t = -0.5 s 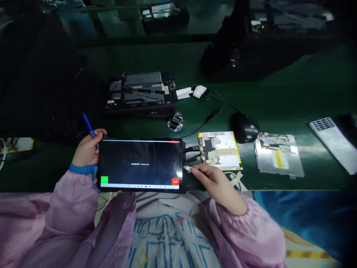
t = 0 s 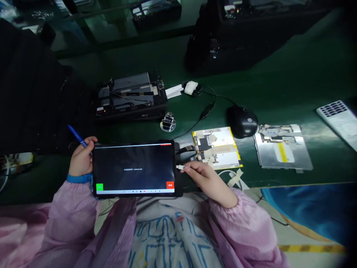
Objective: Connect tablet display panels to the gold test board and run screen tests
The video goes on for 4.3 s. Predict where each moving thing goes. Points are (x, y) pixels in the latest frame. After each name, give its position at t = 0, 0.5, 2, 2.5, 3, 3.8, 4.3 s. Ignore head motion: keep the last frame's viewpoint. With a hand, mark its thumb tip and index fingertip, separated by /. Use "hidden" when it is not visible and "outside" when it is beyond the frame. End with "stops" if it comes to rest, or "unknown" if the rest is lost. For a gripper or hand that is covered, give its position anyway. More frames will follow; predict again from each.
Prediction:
blue pen: (78, 137) (79, 139) (80, 144) (80, 145) (84, 147) stops
tablet display panel: (136, 170) (136, 171) (120, 177) (120, 178) (121, 183) stops
small stack of display panels: (265, 9) (265, 9) hidden (163, 1) (113, 37) (74, 119) (113, 98)
white USB cable: (185, 168) (184, 169) (186, 176) stops
left hand: (95, 140)/(96, 140) (97, 141)/(98, 142) (89, 145)/(100, 145) (89, 147)/(99, 146) (92, 151)/(100, 147) (89, 150)/(99, 143) (89, 150)/(98, 143)

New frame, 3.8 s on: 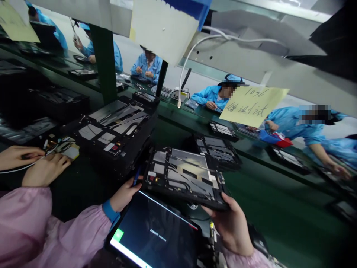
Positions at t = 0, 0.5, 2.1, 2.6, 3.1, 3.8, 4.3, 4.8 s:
tablet display panel: (156, 234) (156, 234) (157, 223) (158, 222) (159, 231) (160, 239) (162, 239) (164, 238)
small stack of display panels: (184, 176) (191, 166) (183, 163) (183, 163) (183, 163) (176, 160) (185, 161) (185, 161)
tall stack of display panels: (216, 150) (216, 150) hidden (191, 132) (179, 132) stops
left hand: (144, 184)/(145, 179) (143, 183)/(146, 179) (145, 182)/(146, 179) (145, 182)/(146, 179) (146, 182)/(146, 176) (147, 182)/(146, 170) unknown
right hand: (218, 194)/(216, 192) (219, 178)/(219, 177) unknown

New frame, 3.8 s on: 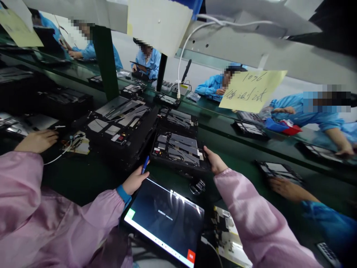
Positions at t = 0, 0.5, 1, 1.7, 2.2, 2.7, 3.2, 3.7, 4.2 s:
tablet display panel: (166, 220) (168, 219) (170, 219) (167, 217) (169, 218) (168, 217) (168, 219) (167, 214) (169, 213)
small stack of display panels: (177, 150) (186, 150) stops
white USB cable: (211, 247) (211, 247) (211, 247) (212, 235) (216, 238) outside (238, 250) (233, 231) (233, 231)
right hand: (202, 148)/(195, 151) (213, 215)/(213, 195) (125, 254)/(130, 218) (213, 240)/(210, 231) (209, 249)/(205, 242) (204, 266)/outside outside/(207, 259) unknown

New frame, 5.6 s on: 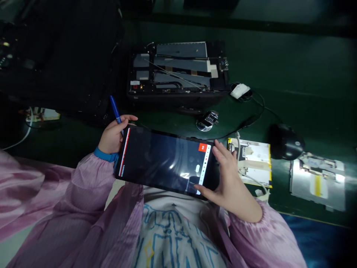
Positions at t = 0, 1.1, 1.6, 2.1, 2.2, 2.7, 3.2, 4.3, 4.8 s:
blue pen: (115, 111) (115, 110) (114, 109) (112, 109) (112, 110) (112, 110) (112, 109) (81, 118) (89, 117)
tablet display panel: (165, 161) (162, 158) (161, 159) (160, 159) (160, 159) (160, 159) (160, 159) (158, 168) (158, 165)
white USB cable: (248, 177) (248, 177) (248, 177) (248, 177) (248, 177) (248, 177) (248, 177) (237, 207) (261, 199)
left hand: (130, 117)/(134, 119) (129, 119)/(134, 117) (129, 118)/(134, 117) (128, 118)/(132, 116) (128, 117)/(131, 117) (128, 117)/(132, 117) (129, 118)/(132, 117) (120, 135)/(113, 120) (122, 131)/(118, 118)
right hand: (195, 181)/(213, 147) (253, 162)/(281, 142) (238, 155)/(250, 140) (234, 157)/(227, 155) (235, 157)/(228, 157) (233, 159)/(233, 158) (235, 160)/(232, 161) (231, 188)/(218, 183) (254, 188)/(251, 191)

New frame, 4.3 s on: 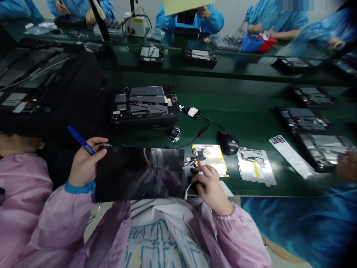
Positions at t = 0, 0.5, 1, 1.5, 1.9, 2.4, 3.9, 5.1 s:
blue pen: (81, 141) (86, 140) (90, 139) (90, 140) (92, 139) (92, 140) (92, 140) hidden
tablet display panel: (141, 173) (141, 173) (141, 173) (141, 172) (142, 172) (142, 172) (141, 173) (154, 180)
white USB cable: (191, 185) (206, 179) (218, 174) (215, 173) (217, 173) (212, 172) (212, 173) hidden
right hand: (201, 184)/(192, 182) (216, 181)/(217, 185) (233, 182)/(233, 181) (226, 188)/(227, 189) (233, 186)/(234, 189) (226, 179)/(229, 181) (228, 182)/(226, 184) (196, 176)/(190, 177)

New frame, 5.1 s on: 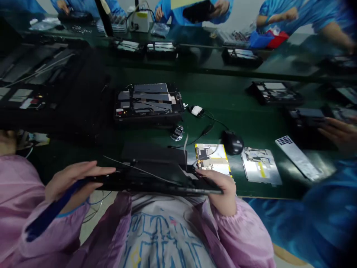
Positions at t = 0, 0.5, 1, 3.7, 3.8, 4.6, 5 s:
blue pen: hidden (88, 199) (134, 179) (106, 162) (106, 163) (98, 144) (95, 141)
tablet display panel: (156, 179) (152, 172) (153, 165) (237, 64) (226, 58) (153, 74) (153, 74)
small stack of display panels: (148, 101) (148, 101) (148, 101) (148, 101) (148, 101) (143, 106) (134, 102)
right hand: (198, 176)/(193, 176) (179, 177)/(176, 165) (167, 185)/(163, 189) (270, 92)/(283, 73) (254, 74)/(268, 63) (163, 98)/(165, 98) (162, 93)/(167, 86)

